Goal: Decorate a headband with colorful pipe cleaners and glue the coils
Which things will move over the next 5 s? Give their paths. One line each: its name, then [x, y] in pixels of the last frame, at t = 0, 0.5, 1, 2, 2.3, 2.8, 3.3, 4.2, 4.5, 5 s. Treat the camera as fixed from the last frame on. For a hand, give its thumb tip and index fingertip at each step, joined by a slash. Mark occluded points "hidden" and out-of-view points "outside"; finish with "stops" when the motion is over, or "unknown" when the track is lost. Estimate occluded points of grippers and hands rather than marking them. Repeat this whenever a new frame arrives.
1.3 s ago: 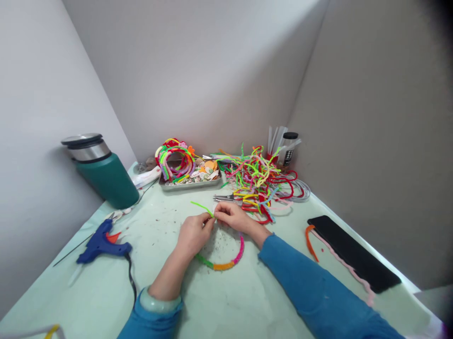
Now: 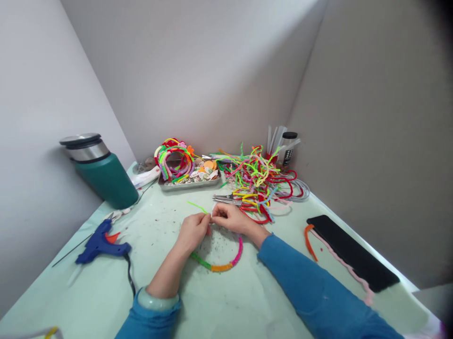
lime green pipe cleaner: [201, 208] [206, 202] [206, 210] [212, 218] [213, 220] [212, 224] [212, 226] [215, 227] [206, 221] [202, 215]
left hand: [210, 215]/[210, 233] [211, 216]/[212, 216] [210, 217]/[215, 213] [210, 218]/[214, 217] [212, 218]/[214, 219] [212, 219]/[212, 223] [213, 223]/[214, 224] [212, 219]/[215, 221] [213, 218]/[212, 229] [210, 216]/[209, 232]

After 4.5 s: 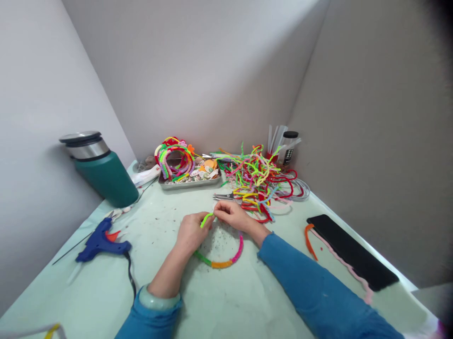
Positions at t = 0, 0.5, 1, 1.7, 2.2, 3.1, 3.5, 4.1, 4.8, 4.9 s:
lime green pipe cleaner: [206, 219] [202, 214] [203, 210] [204, 206] [198, 208] [210, 231] [210, 233] [215, 233] [209, 208] [209, 208]
left hand: [213, 217]/[212, 228] [210, 215]/[209, 231] [210, 213]/[212, 220] [211, 215]/[215, 213] [210, 218]/[214, 215] [211, 217]/[213, 220] [213, 218]/[213, 226] [211, 223]/[213, 223] [214, 218]/[212, 228] [214, 217]/[211, 229]

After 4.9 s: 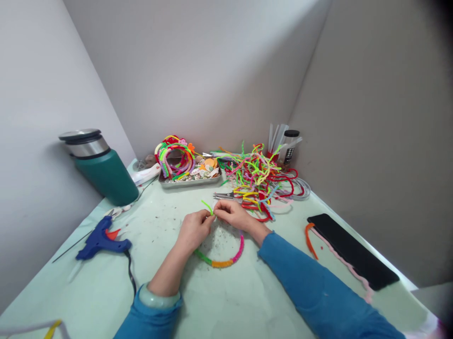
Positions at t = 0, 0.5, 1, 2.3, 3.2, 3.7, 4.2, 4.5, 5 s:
lime green pipe cleaner: [209, 207] [205, 208] [207, 205] [213, 214] [212, 226] [213, 224] [217, 218] [213, 214] [206, 209]
left hand: [214, 216]/[211, 228] [210, 215]/[209, 230] [211, 212]/[210, 215] [211, 215]/[217, 213] [211, 215]/[213, 213] [209, 219]/[213, 214] [212, 217]/[214, 219] [212, 215]/[211, 225] [210, 214]/[208, 227]

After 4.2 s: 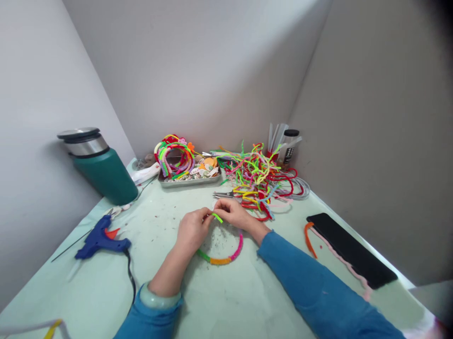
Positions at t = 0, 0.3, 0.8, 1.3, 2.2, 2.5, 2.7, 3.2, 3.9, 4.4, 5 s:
lime green pipe cleaner: [217, 218] [213, 213] [206, 208] [209, 206] [213, 212] [213, 213] [213, 215] [212, 224] [212, 222] [216, 219] [211, 209]
left hand: [212, 216]/[214, 218] [212, 215]/[211, 224] [210, 213]/[208, 226] [211, 210]/[210, 214] [211, 214]/[214, 211] [211, 213]/[214, 213] [211, 213]/[214, 213] [213, 213]/[214, 220] [212, 220]/[217, 220] [213, 218]/[213, 219] [213, 215]/[212, 227]

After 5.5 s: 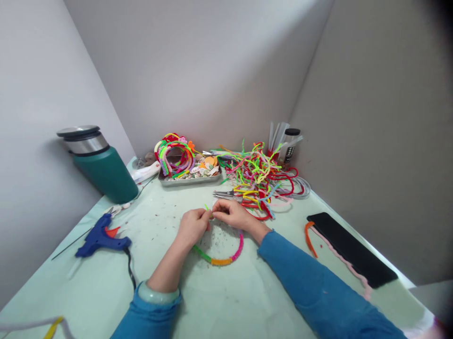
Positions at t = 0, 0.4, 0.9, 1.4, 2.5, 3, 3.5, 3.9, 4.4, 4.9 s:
lime green pipe cleaner: [208, 209] [209, 206] [210, 204] [213, 213] [214, 220] [212, 220] [214, 216] [213, 211] stops
left hand: [210, 211]/[209, 228] [211, 209]/[209, 216] [210, 211]/[216, 208] [211, 214]/[214, 211] [215, 216]/[214, 223] [211, 221]/[212, 223] [212, 218]/[213, 219] [212, 215]/[212, 220] [211, 212]/[210, 224] [209, 212]/[209, 225]

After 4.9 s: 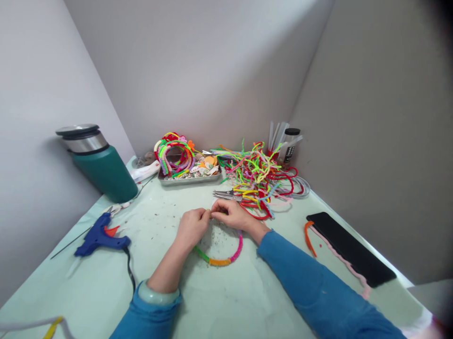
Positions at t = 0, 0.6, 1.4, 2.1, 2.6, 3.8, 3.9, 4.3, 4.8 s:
left hand: [209, 211]/[209, 224] [210, 211]/[212, 209] [210, 215]/[214, 213] [211, 215]/[212, 209] [209, 219]/[213, 209] [212, 215]/[213, 218] [212, 215]/[213, 220] stops

